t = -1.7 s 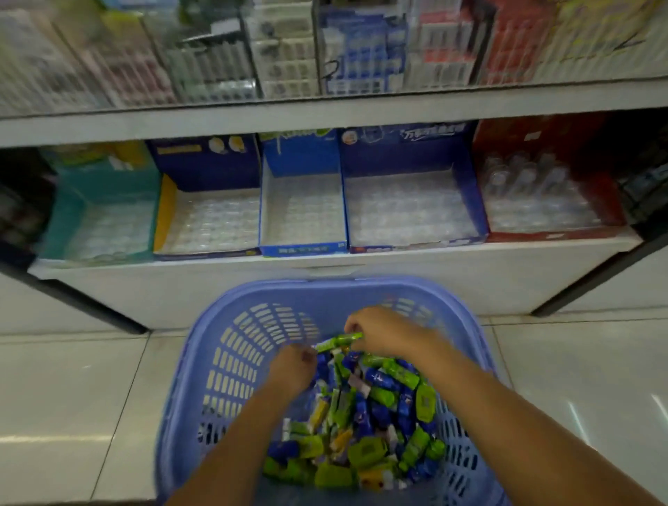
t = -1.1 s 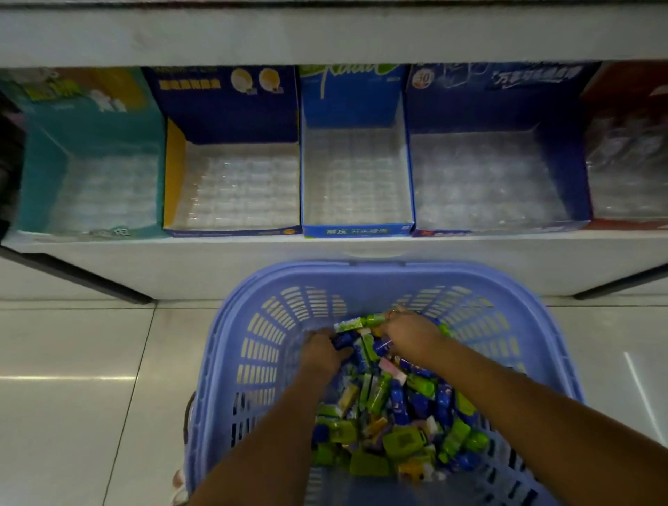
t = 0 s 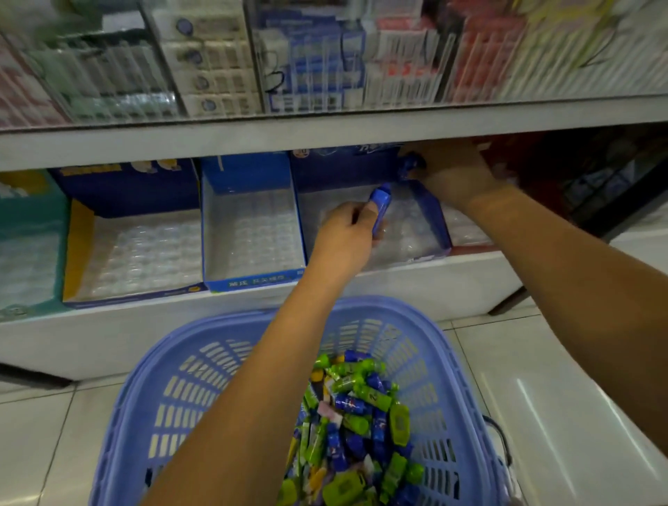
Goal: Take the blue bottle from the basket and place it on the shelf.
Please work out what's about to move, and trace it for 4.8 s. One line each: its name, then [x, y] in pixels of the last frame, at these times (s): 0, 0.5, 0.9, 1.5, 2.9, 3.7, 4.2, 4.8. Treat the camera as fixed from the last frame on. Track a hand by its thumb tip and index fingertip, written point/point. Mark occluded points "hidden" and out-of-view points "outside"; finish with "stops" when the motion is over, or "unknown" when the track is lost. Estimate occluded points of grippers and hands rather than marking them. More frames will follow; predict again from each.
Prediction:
blue mini bottle: [379, 207] [368, 218] [368, 217] [379, 200] [410, 186] [408, 193] stops
blue mini bottle: hidden hidden hidden hidden hidden [354, 406] [360, 418] [404, 219]
blue mini bottle: hidden hidden hidden hidden hidden hidden [343, 400] [387, 291]
left hand: [371, 205]/[384, 218] [361, 215]/[375, 225] [361, 215]/[372, 222] [377, 213]/[371, 196] [412, 248]/[395, 221] [337, 406]/[347, 390] [341, 410]/[341, 396] [384, 312]/[381, 303]

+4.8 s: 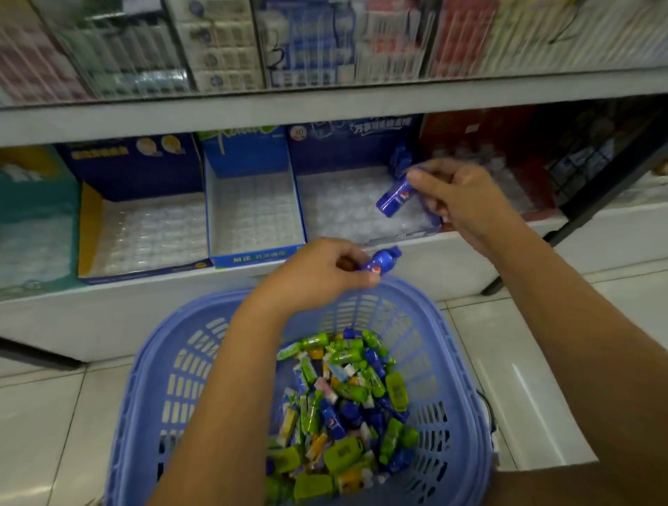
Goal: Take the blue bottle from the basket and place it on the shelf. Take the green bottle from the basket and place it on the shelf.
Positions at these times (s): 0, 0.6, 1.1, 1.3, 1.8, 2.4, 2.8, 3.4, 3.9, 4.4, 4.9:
blue mini bottle: [397, 195] [379, 161] stops
blue mini bottle: [381, 262] [372, 212] [367, 206] [367, 197] [388, 164] [384, 171] stops
green mini bottle: hidden hidden hidden hidden hidden hidden hidden hidden [358, 380] [363, 328] [333, 164]
green mini bottle: hidden hidden hidden hidden hidden hidden hidden hidden hidden [330, 313] [316, 234]
left hand: [379, 280]/[375, 272] [372, 221]/[366, 212] [371, 214]/[362, 202] [373, 204]/[363, 197] [380, 226]/[369, 202] [375, 229]/[371, 221] [357, 267]/[347, 290] [338, 393]/[346, 385] [347, 398]/[342, 376] [350, 336]/[321, 338] [319, 232]/[319, 235]
right hand: [407, 177]/[407, 177] [371, 150]/[381, 137] [376, 146]/[385, 139] [369, 173]/[371, 178] [390, 163]/[393, 144] [382, 172]/[383, 155] [356, 233]/[367, 229] [376, 361]/[360, 355] [372, 376]/[358, 368] [364, 328]/[347, 312] [334, 163]/[337, 152]

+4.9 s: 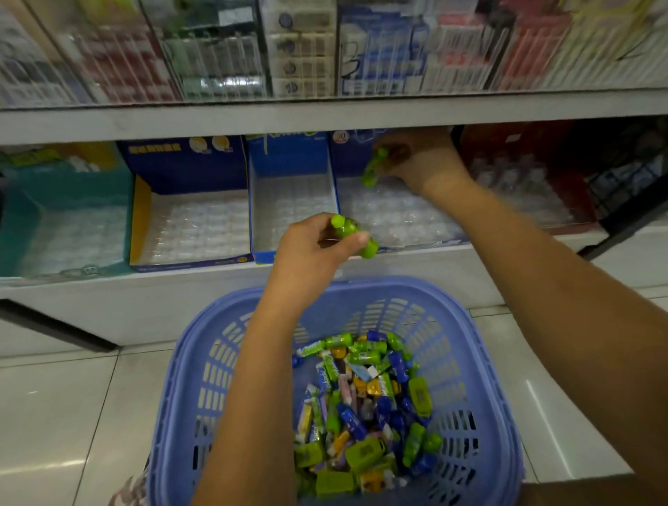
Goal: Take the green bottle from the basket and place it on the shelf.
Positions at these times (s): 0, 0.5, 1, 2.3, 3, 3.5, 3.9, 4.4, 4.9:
green mini bottle: [374, 168] [345, 169] stops
green mini bottle: [354, 236] [330, 224] [337, 212] [362, 169] stops
green mini bottle: hidden hidden hidden hidden [368, 360] [366, 361] [357, 353] [397, 282] [383, 162]
green mini bottle: hidden hidden hidden hidden hidden hidden [369, 376] [385, 331] [361, 238]
left hand: [362, 234]/[361, 237] [329, 211]/[335, 201] [343, 226]/[339, 210] [391, 249]/[386, 225] [354, 380]/[363, 371] [356, 367]/[353, 349] [366, 384]/[357, 366] [386, 325]/[387, 311] [361, 231]/[364, 230]
right hand: [376, 167]/[378, 157] [347, 166]/[340, 148] [356, 169]/[351, 178] [367, 168]/[362, 165] [370, 372]/[370, 350] [385, 353]/[368, 334] [361, 358]/[364, 354] [406, 281]/[384, 268] [386, 158]/[387, 150]

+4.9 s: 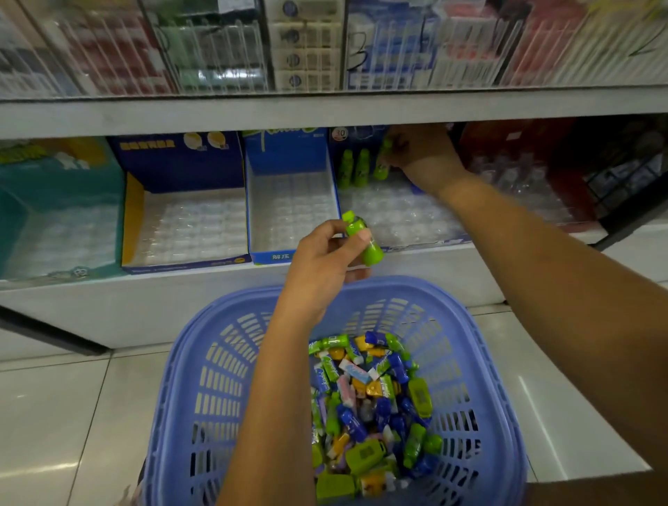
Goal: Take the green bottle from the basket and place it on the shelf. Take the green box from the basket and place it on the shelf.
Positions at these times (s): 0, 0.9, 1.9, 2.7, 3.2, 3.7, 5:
green mini bottle: [362, 238] [366, 222] [378, 179] [350, 181] stops
lime green small box: [420, 398] [420, 398] [420, 398] [420, 398] [420, 398] hidden [367, 210]
lime green small box: [364, 456] [364, 456] [364, 456] [364, 456] [364, 456] [364, 456] [287, 242]
left hand: [364, 231]/[366, 229] [383, 232]/[359, 221] [390, 242]/[377, 214] [390, 256]/[387, 236] [359, 400]/[360, 394] [355, 409]/[360, 399] [298, 220]/[309, 247]
right hand: [386, 156]/[388, 147] [393, 172]/[390, 181] [376, 170]/[388, 161] [347, 184]/[355, 168] [398, 367]/[404, 366] [416, 412]/[419, 408] [368, 208]/[372, 185]

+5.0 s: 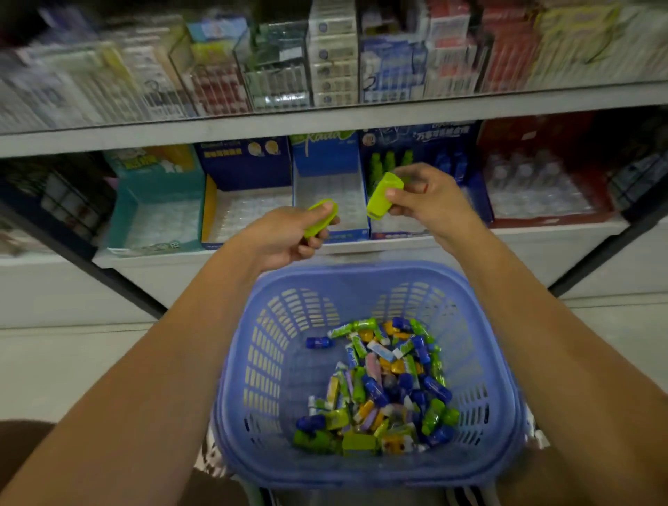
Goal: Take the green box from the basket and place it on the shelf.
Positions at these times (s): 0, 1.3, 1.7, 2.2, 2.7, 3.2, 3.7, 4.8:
lime green small box: [384, 195] [274, 181] [274, 181] [274, 182] [276, 187] [275, 172] [336, 194] [192, 174]
lime green small box: [320, 218] [245, 230] [244, 231] [244, 229] [247, 223] [236, 219] [286, 201] [176, 221]
left hand: [329, 202]/[338, 224] [252, 222]/[261, 231] [253, 224]/[260, 231] [254, 222]/[262, 228] [253, 219]/[264, 220] [249, 218]/[253, 219] [305, 205]/[301, 214] [188, 224]/[169, 235]
right hand: [386, 195]/[390, 177] [285, 179]/[282, 168] [287, 169]/[288, 161] [283, 170]/[290, 164] [278, 194]/[279, 171] [279, 170]/[287, 164] [336, 189]/[347, 187] [193, 170]/[196, 153]

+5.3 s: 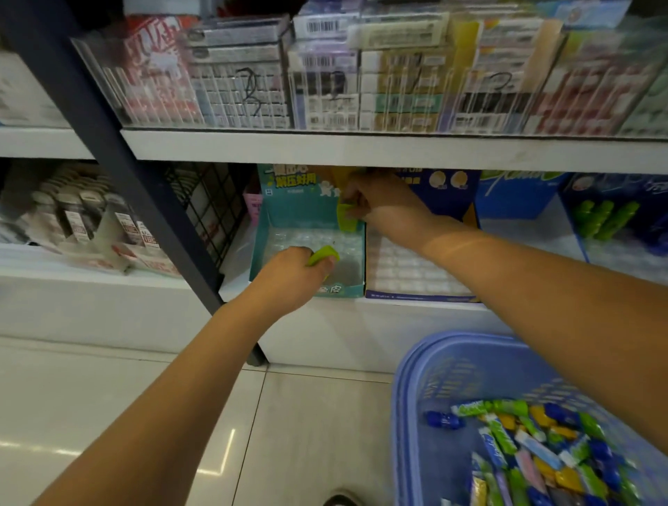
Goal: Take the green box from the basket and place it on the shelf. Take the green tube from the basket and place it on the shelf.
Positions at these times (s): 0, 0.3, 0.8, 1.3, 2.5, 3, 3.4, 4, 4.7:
lime green small box: [324, 256] [322, 256] [340, 219] [351, 218] [348, 229] stops
lime green small box: outside outside outside outside outside outside outside [559, 473] [427, 353]
green tube: hidden hidden hidden hidden hidden outside outside outside [449, 331]
left hand: [333, 253]/[315, 278] [332, 251]/[316, 278] [334, 227]/[334, 222] [360, 274]/[350, 262] [519, 383]/[501, 398] outside outside [558, 452]/[550, 475] [464, 323]/[461, 338]
right hand: [351, 210]/[349, 199] [351, 208]/[355, 202] [359, 243]/[357, 231] [355, 213]/[354, 194] [550, 426]/[551, 429] outside outside outside [470, 355]/[474, 343]

